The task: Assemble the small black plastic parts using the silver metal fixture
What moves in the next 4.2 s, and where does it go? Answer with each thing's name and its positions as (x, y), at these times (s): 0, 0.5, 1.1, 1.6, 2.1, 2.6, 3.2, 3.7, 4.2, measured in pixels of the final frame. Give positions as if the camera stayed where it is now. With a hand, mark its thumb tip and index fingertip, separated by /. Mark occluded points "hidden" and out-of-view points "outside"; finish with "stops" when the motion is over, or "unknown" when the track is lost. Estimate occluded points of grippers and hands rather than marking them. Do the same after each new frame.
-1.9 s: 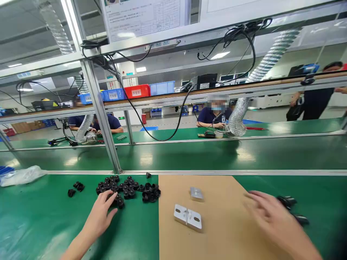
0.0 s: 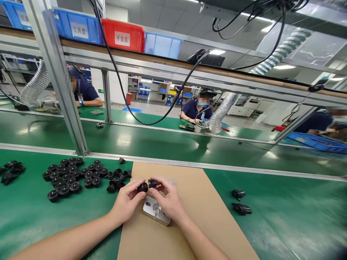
round black plastic cap: (143, 188) (141, 189) (142, 190) (142, 192) (141, 190) (144, 188) (150, 181) stops
black flanged plastic housing: (153, 184) (149, 188) (148, 190) (149, 191) (148, 189) (150, 188) (152, 178) stops
black flanged plastic housing: hidden hidden hidden hidden hidden hidden hidden (122, 176) (140, 192)
left hand: (144, 193)/(146, 181) (144, 193)/(146, 183) (145, 195)/(147, 185) (144, 196)/(148, 186) (144, 195)/(147, 184) (142, 191)/(144, 180) (107, 174)/(114, 173) (124, 171)/(118, 177) (133, 181)/(134, 182)
right hand: (151, 190)/(150, 180) (149, 193)/(147, 183) (151, 194)/(146, 186) (150, 195)/(147, 189) (155, 192)/(150, 184) (152, 192)/(151, 186) (152, 182)/(151, 176) (143, 190)/(139, 189) (142, 189)/(142, 183)

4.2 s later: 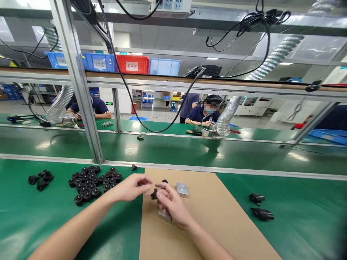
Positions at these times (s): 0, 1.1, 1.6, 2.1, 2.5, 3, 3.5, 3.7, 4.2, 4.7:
black flanged plastic housing: (155, 194) (165, 184) (163, 190) (161, 193) (161, 193) (160, 194) (160, 194) (160, 195) stops
left hand: (148, 184)/(148, 185) (154, 207)/(157, 199) (157, 200)/(158, 191) stops
right hand: (157, 191)/(156, 187) (167, 183)/(165, 176) (164, 195)/(160, 187) (161, 198)/(157, 189) (165, 198)/(158, 189) (165, 198)/(158, 193) (164, 201)/(160, 190) (164, 201)/(160, 194) (167, 198)/(161, 193) (164, 200)/(162, 195)

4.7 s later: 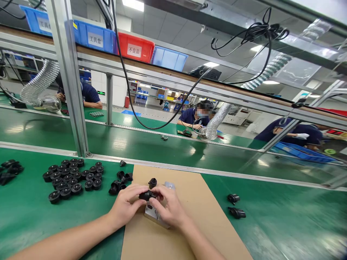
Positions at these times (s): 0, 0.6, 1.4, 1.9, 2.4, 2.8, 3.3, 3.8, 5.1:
round black plastic cap: (144, 196) (145, 191) (147, 188) (145, 185) stops
black flanged plastic housing: (151, 196) (152, 191) (151, 184) hidden hidden hidden (140, 178) stops
black flanged plastic housing: hidden hidden (128, 179) (148, 188) (151, 189) (154, 185) (155, 186) (151, 192) (148, 194)
left hand: (144, 199)/(149, 188) (143, 194)/(147, 185) (131, 181)/(134, 172) (141, 191)/(147, 173) (110, 162)/(103, 161) (108, 164)/(111, 159) (138, 204)/(141, 188) (143, 198)/(144, 188) (143, 199)/(148, 189)
right hand: (153, 199)/(151, 195) (154, 197)/(152, 191) (150, 191)/(148, 184) (152, 195)/(147, 182) (150, 197)/(147, 186) (153, 190)/(153, 180) (155, 191)/(153, 179) (152, 199)/(150, 189) (151, 202)/(149, 190)

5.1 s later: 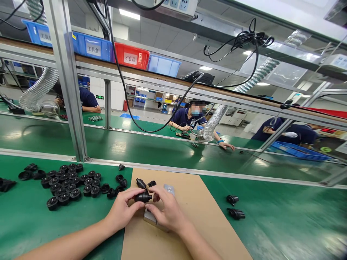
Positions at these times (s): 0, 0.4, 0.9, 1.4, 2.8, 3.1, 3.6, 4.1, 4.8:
round black plastic cap: (139, 198) (140, 199) (142, 195) (143, 196) (156, 200) (153, 201) (153, 202) (152, 202) (150, 207)
black flanged plastic housing: (146, 197) (147, 199) (149, 196) (151, 196) (158, 194) (155, 196) (154, 197) (154, 197) (151, 202)
slotted silver metal fixture: (157, 219) (157, 219) (157, 219) (157, 219) (153, 210) (154, 212) (155, 212) (154, 212) (150, 208)
left hand: (142, 203)/(146, 192) (143, 204)/(148, 194) (142, 200)/(145, 187) (142, 200)/(145, 188) (146, 209)/(145, 185) (148, 209)/(147, 186) (150, 210)/(146, 188) (151, 210)/(147, 190) (144, 215)/(147, 192)
right hand: (150, 205)/(147, 193) (154, 200)/(147, 194) (152, 203)/(148, 193) (151, 200)/(150, 197) (160, 203)/(157, 192) (155, 203)/(154, 194) (154, 206)/(156, 203) (153, 205)/(160, 206) (169, 205)/(164, 182)

